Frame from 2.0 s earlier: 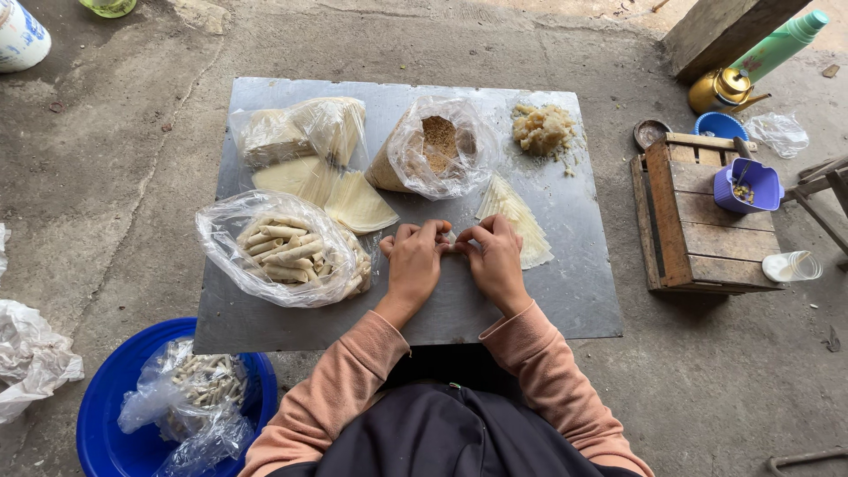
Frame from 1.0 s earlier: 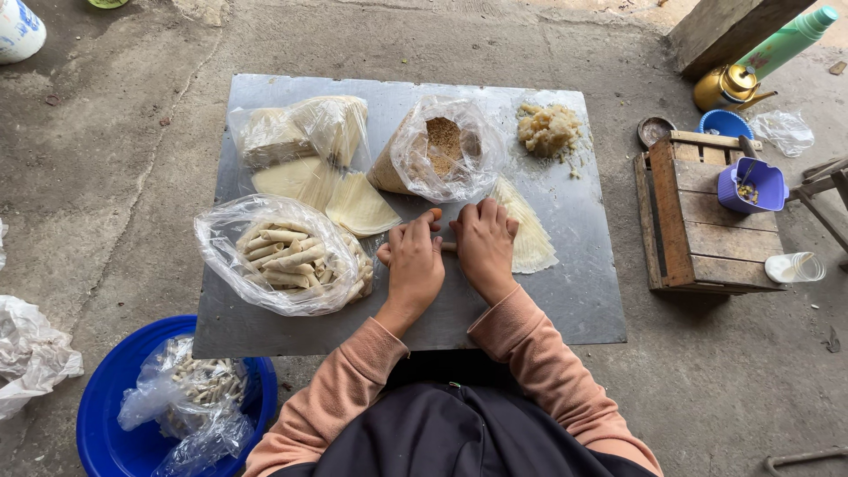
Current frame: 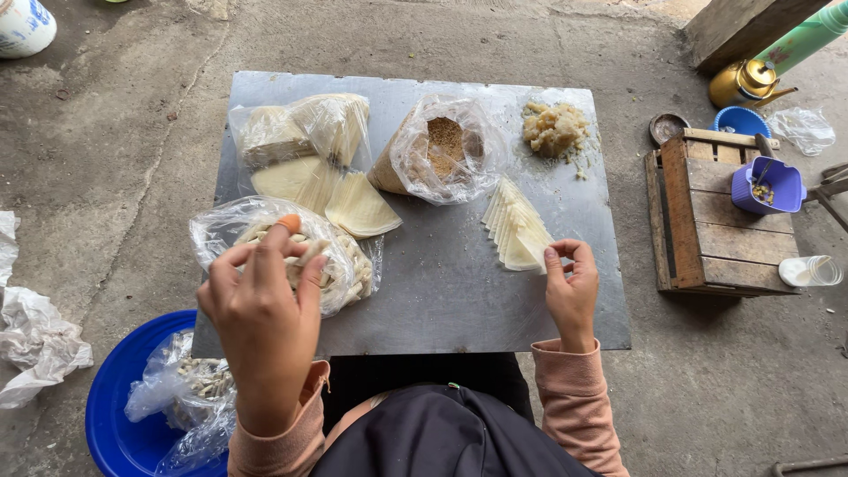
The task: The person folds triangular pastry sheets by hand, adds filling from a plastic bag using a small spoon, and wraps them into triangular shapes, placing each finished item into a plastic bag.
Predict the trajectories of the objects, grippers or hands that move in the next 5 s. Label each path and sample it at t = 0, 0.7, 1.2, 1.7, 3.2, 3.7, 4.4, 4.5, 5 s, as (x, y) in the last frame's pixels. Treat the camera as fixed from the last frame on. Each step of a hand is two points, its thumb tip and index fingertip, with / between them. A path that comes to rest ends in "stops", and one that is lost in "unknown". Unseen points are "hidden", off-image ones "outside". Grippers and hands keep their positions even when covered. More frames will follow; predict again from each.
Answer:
small filled pastry roll: (388, 259) (252, 268) stops
triangular pastry sheet: (531, 238) (515, 246) (455, 254) (460, 269) stops
small clear plastic spoon: hidden hidden hidden (455, 162) (485, 157) (492, 265) (486, 279) (496, 273) hidden
left hand: (324, 257)/(295, 228) (446, 276)/(447, 245) (451, 278)/(433, 242) (443, 269)/(436, 236) (438, 277)/(424, 241) (440, 281)/(425, 243) (441, 280)/(426, 244) (442, 280)/(426, 243) (446, 277)/(433, 242)
right hand: (548, 250)/(550, 248) (505, 234)/(507, 231) (470, 242)/(473, 228) (447, 159)/(453, 151) (525, 162)/(516, 154) (524, 263)/(516, 255) (525, 287)/(519, 280) (534, 282)/(529, 271) (461, 193)/(498, 148)

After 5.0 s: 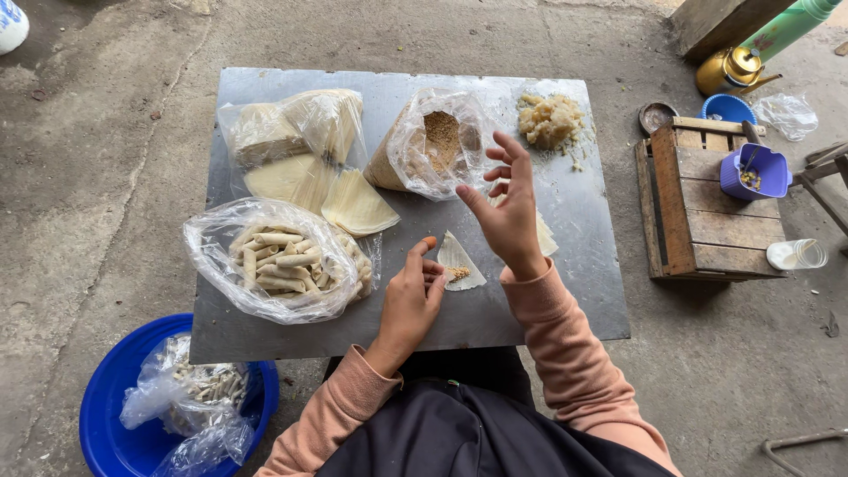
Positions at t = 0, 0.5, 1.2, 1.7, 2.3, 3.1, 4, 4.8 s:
triangular pastry sheet: (457, 266) (454, 264) (450, 258) (448, 262) (445, 256) stops
left hand: (445, 275)/(431, 239) (448, 274)/(434, 237) (445, 290)/(453, 252) (451, 285)/(448, 251) (446, 267)/(448, 237) (443, 264)/(451, 245) (445, 259)/(449, 242) (448, 261)/(437, 235)
right hand: (459, 190)/(495, 142) (476, 282)/(482, 278) (459, 283)/(455, 271) (458, 279)/(457, 273) (457, 268)/(458, 262) (461, 266)/(457, 259) (457, 258)/(460, 252) (457, 256)/(461, 251)

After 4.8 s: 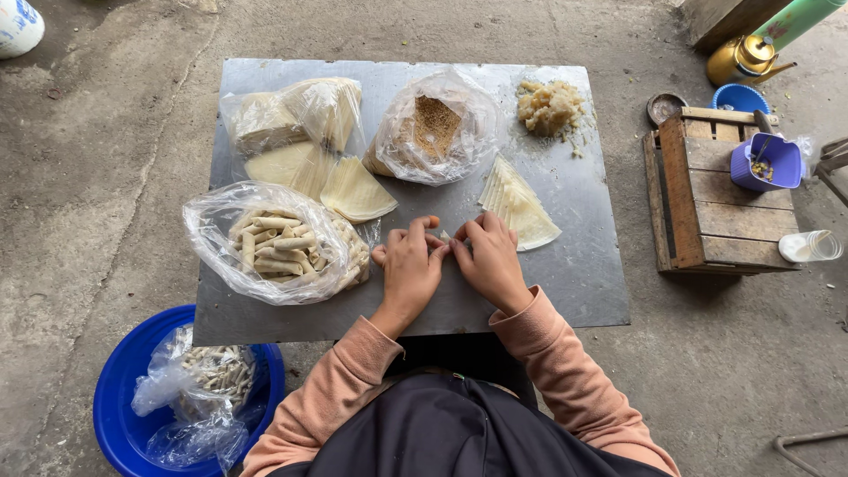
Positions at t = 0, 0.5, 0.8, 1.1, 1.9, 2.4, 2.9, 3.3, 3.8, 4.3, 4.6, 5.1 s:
triangular pastry sheet: (444, 240) (438, 233) (448, 231) (460, 241) (350, 241) (271, 240) stops
triangular pastry sheet: (529, 216) (529, 216) (529, 216) (529, 216) (524, 218) (538, 223) (474, 230) (462, 255) stops
left hand: (446, 249)/(435, 223) (435, 237)/(419, 197) (444, 239)/(438, 200) (452, 244)/(441, 206) (358, 224)/(332, 196) (497, 238)/(515, 209) (445, 221)/(443, 197) (454, 263)/(434, 218) (445, 267)/(431, 228) (443, 262)/(436, 229) (440, 255)/(434, 227) (442, 254)/(432, 226)
right hand: (455, 244)/(459, 240) (440, 204)/(454, 198) (490, 202)/(495, 201) (511, 251)/(523, 235) (537, 233)/(541, 232) (562, 219)/(565, 215) (486, 230)/(486, 226) (484, 253)/(491, 238) (459, 175)/(447, 153) (439, 138)/(434, 127) (446, 114)/(444, 109) (451, 136)/(447, 128)

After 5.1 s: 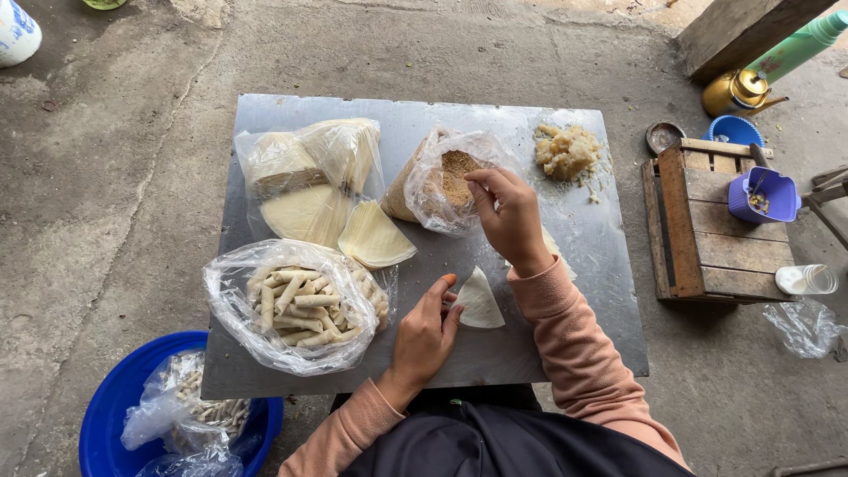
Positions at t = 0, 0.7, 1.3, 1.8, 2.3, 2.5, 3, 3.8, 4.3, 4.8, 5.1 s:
small clear plastic spoon: (469, 188) (495, 189) (505, 299) (498, 315) (522, 312) (535, 241) hidden hidden hidden hidden hidden
left hand: (461, 305)/(451, 276) (456, 310)/(446, 279) (459, 316)/(445, 281) (461, 314)/(447, 281) (465, 310)/(449, 280) (458, 308)/(450, 278) (469, 310)/(454, 275) (466, 307)/(462, 272) (469, 313)/(475, 289) (466, 298)/(462, 267) (465, 308)/(472, 285)
right hand: (473, 185)/(469, 177) (537, 194)/(529, 187) (540, 301)/(532, 292) (528, 325)/(524, 317) (553, 326)/(551, 317) (570, 259)/(569, 248) (501, 290)/(515, 268) (477, 321)/(477, 307) (477, 327)/(474, 307) (474, 304)/(486, 297) (478, 310)/(480, 304)

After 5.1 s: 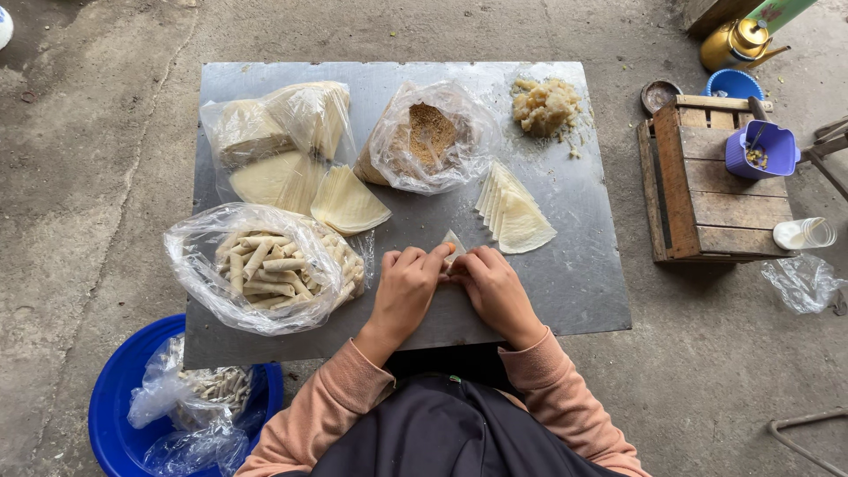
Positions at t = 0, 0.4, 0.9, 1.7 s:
left hand: (444, 272)/(450, 248) (452, 264)/(439, 238) (446, 264)/(452, 248) (447, 250)/(439, 226)
right hand: (457, 273)/(459, 267) (457, 265)/(468, 259) (463, 266)/(461, 265) (457, 247)/(462, 245)

